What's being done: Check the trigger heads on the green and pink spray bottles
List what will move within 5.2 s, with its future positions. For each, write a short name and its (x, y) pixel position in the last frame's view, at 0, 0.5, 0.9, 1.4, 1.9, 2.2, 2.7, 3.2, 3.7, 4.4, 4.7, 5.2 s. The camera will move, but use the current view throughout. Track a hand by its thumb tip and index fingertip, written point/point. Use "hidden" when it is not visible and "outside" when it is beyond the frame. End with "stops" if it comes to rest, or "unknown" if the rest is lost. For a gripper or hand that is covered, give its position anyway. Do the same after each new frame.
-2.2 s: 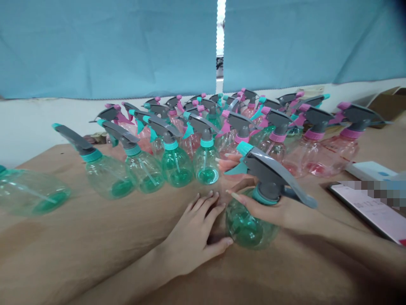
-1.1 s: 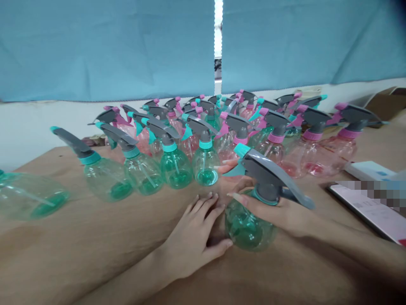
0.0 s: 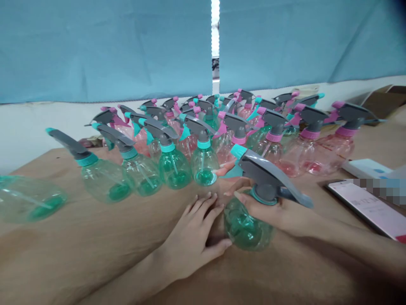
right hand: (238, 194)/(228, 194) (248, 201)/(239, 192) (236, 197)/(218, 167) (231, 195)/(216, 163) (232, 194)/(225, 191) (231, 192)/(227, 190) (237, 195)/(232, 191) (237, 196)/(233, 189) (233, 193)/(227, 197) (235, 192)/(230, 195) (234, 193)/(230, 193) (233, 191)/(225, 193)

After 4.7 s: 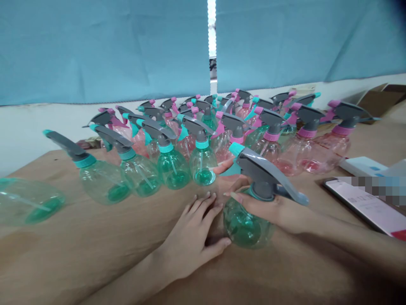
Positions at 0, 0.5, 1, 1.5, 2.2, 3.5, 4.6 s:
green spray bottle with grey trigger head: (253, 208) (253, 208) (252, 208) (253, 208) (253, 210) outside (56, 198)
green spray bottle with grey trigger head: (99, 175) (99, 175) (99, 175) (99, 175) (99, 175) (99, 175) (101, 185)
left hand: (228, 244)/(225, 208) (228, 242)/(225, 207) (228, 242)/(225, 207) (228, 242)/(226, 206) (227, 243)/(224, 206) outside/(24, 266) (61, 205)/(47, 193)
right hand: (232, 192)/(228, 193) (232, 190)/(224, 193) (231, 191)/(225, 190) (238, 198)/(218, 171) (234, 194)/(215, 178) outside (61, 159)/(92, 154)

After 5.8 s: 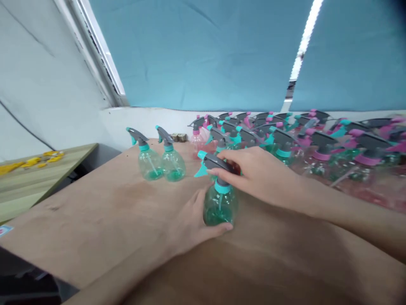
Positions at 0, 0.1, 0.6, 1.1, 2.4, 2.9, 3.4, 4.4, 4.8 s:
green spray bottle with grey trigger head: (221, 197) (238, 206) (316, 218) (337, 220) (352, 211) (355, 214) (358, 210) stops
left hand: (229, 225)/(215, 183) (250, 238)/(234, 187) (335, 258)/(315, 201) (358, 271)/(332, 199) (288, 218)/(285, 201) stops
right hand: (216, 170)/(223, 175) (241, 184)/(251, 188) (343, 219)/(315, 176) (341, 189)/(319, 172) (342, 185)/(342, 186) (350, 188)/(352, 202) (352, 185)/(335, 176) (344, 186)/(339, 163) (343, 185)/(335, 172)

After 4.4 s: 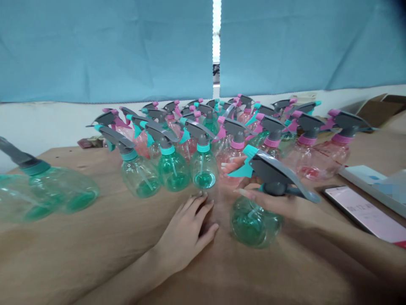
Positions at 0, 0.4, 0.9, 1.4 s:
right hand: (242, 193)/(236, 167) (242, 191)/(235, 177) (245, 182)/(243, 182) (245, 185)/(240, 182)

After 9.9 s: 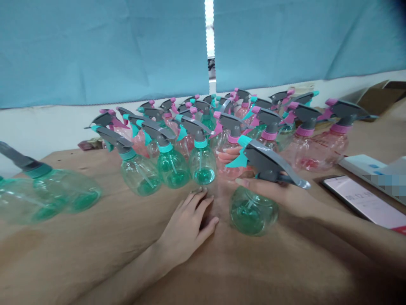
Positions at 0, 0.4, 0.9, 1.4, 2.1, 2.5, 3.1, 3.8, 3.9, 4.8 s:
green spray bottle with grey trigger head: (258, 197) (257, 197) (257, 197) (258, 197) (260, 198) (254, 201) (124, 248) (80, 205) (82, 202) (95, 188)
left hand: (216, 219)/(214, 199) (216, 219)/(214, 199) (216, 219)/(214, 200) (216, 218)/(215, 200) (216, 218)/(215, 198) (223, 230)/(222, 200) (152, 249)/(135, 220) (83, 219)/(58, 196) (82, 220)/(55, 199) (96, 226)/(71, 205)
right hand: (237, 184)/(228, 161) (238, 180)/(229, 166) (239, 181)/(236, 174) unknown

